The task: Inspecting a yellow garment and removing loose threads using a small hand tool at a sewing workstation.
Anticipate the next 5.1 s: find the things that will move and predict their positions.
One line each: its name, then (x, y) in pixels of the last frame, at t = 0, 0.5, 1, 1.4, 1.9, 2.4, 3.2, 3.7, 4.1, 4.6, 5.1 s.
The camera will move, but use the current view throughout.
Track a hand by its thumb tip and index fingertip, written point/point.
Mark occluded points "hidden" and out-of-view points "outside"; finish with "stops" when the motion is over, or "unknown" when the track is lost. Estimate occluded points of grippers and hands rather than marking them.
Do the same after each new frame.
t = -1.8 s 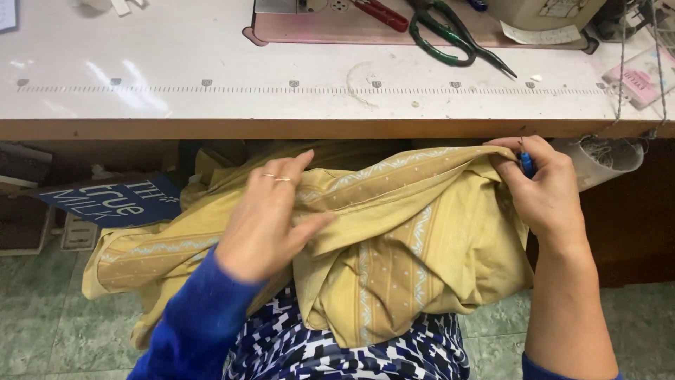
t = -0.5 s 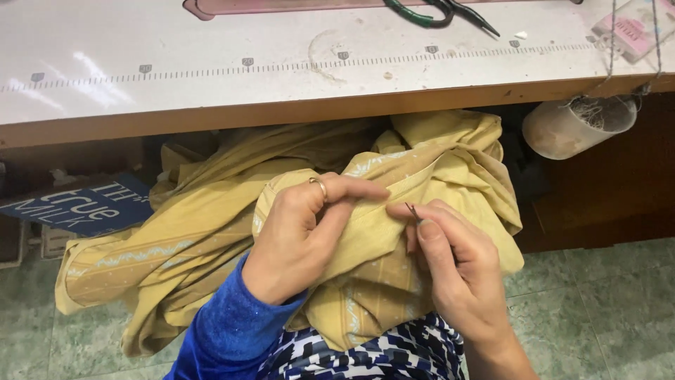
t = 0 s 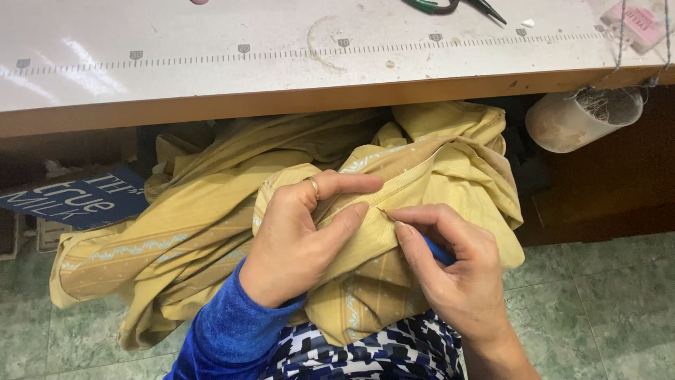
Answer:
yellow patterned garment: (332, 216) (331, 218) (329, 215) (329, 216) (318, 220) stops
blue seam ripper: (427, 243) (425, 244) (417, 240) (418, 245) (417, 255) (411, 254) (408, 252) (422, 249) (422, 253) (420, 253) (415, 252)
left hand: (361, 205)/(381, 184) (358, 205)/(379, 185) (360, 206)/(380, 186) (369, 211)/(387, 190) (339, 206)/(368, 180) (340, 205)/(367, 181) (352, 220)/(372, 181) (347, 214)/(363, 177) (355, 229)/(366, 178) (355, 230)/(367, 179) (354, 220)/(370, 182)
right hand: (399, 229)/(393, 220) (396, 229)/(388, 220) (390, 233)/(389, 221) (392, 227)/(389, 202) (386, 235)/(375, 226) (382, 237)/(372, 226) (383, 237)/(386, 216) (393, 226)/(387, 217) (391, 234)/(386, 222) (386, 235)/(384, 222) (388, 232)/(390, 225)

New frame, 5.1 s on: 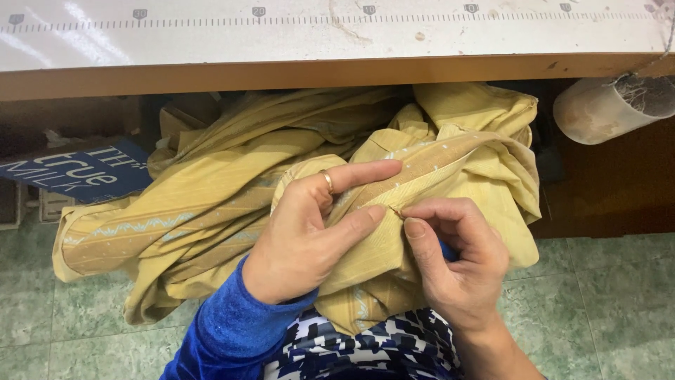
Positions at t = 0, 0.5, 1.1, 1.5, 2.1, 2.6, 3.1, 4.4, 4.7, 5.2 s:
yellow patterned garment: (337, 207) (338, 206) (339, 205) (339, 205) (337, 205) (331, 205) (323, 209) stops
blue seam ripper: (441, 245) (451, 219) (450, 246) (448, 246) (455, 250) (440, 269) (423, 258) (411, 251) (415, 251) (421, 254)
left hand: (380, 208)/(398, 167) (382, 217)/(401, 173) (368, 207)/(383, 165) (367, 207)/(385, 166) (365, 205)/(383, 165) (365, 206)/(385, 162) (344, 214)/(367, 170) (349, 217)/(374, 177) (364, 220)/(381, 180) (350, 209)/(369, 173)
right hand: (412, 222)/(414, 215) (460, 199)/(450, 202) (413, 222)/(408, 201) (411, 221)/(407, 203) (420, 217)/(413, 210) (400, 243)/(388, 235) (390, 235)/(382, 226) (380, 237)/(394, 219) (386, 220)/(386, 210) (387, 231)/(386, 217)

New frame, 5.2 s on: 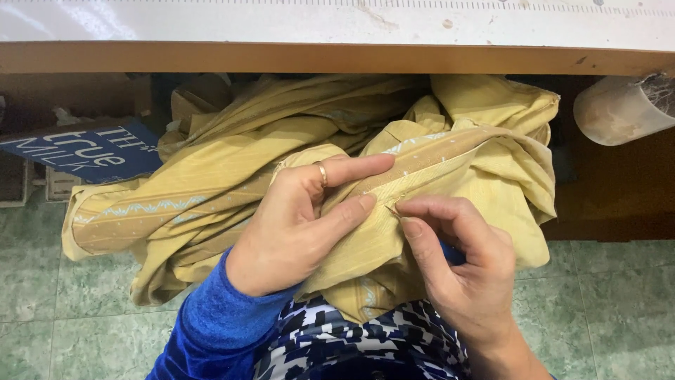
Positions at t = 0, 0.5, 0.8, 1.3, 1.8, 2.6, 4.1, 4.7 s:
left hand: (373, 198)/(392, 163) (374, 199)/(393, 162) (376, 201)/(394, 163) (375, 199)/(396, 163) (375, 200)/(393, 162) (391, 212)/(409, 170) (378, 197)/(397, 160) (378, 197)/(396, 160)
right hand: (407, 223)/(406, 208) (406, 223)/(406, 211) (408, 223)/(407, 208) (406, 218)/(406, 209) (404, 222)/(404, 208) (424, 225)/(421, 222) (410, 214)/(406, 205) (409, 219)/(406, 207)

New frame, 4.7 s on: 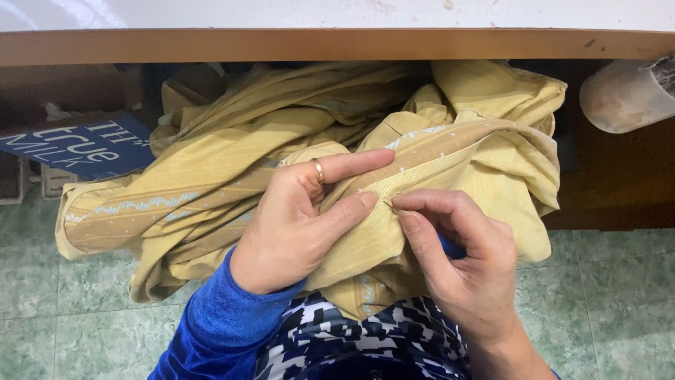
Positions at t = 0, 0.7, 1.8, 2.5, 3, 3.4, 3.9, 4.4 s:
yellow patterned garment: (342, 189) (341, 189) (341, 191) (344, 201) (360, 211) (360, 209) (354, 204) (350, 205)
blue seam ripper: (443, 242) (444, 242) (446, 244) (453, 248) (448, 230) (441, 225) (437, 231) (437, 233)
left hand: (373, 196)/(392, 155) (375, 197)/(393, 157) (377, 201)/(397, 160) (364, 199)/(389, 155) (392, 232)/(406, 195) (389, 225)/(394, 177) (384, 201)/(357, 213) (404, 235)/(370, 221)
right hand: (406, 217)/(403, 205) (409, 212)/(405, 203) (413, 214)/(409, 208) (422, 231)/(405, 262) (410, 229)/(383, 245) (405, 229)/(393, 244) (405, 237)/(396, 259) (398, 233)/(398, 262)

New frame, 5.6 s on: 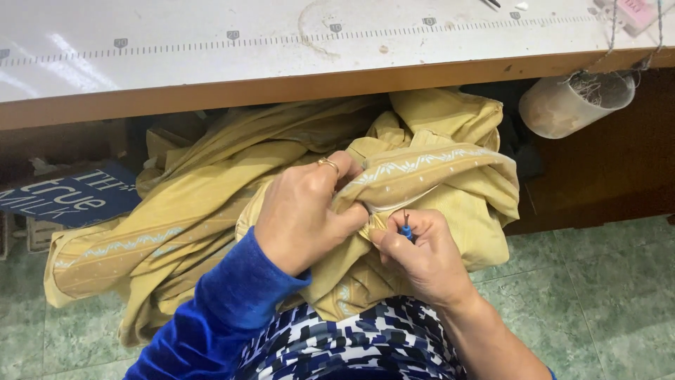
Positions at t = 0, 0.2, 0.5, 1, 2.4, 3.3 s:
yellow patterned garment: (322, 211) (320, 213) (316, 214) (303, 218) (299, 217) (309, 219)
blue seam ripper: (406, 231) (429, 239) (380, 251) (371, 251) (390, 247) (428, 232)
left hand: (355, 208)/(354, 176) (342, 200)/(336, 186) (341, 208)/(342, 190) (335, 207)/(348, 182) (332, 219)/(331, 228) (336, 235)/(339, 236)
right hand: (371, 231)/(391, 256) (375, 228)/(390, 216) (349, 239)/(359, 231) (336, 244)/(373, 256) (350, 245)/(352, 229) (380, 238)/(394, 226)

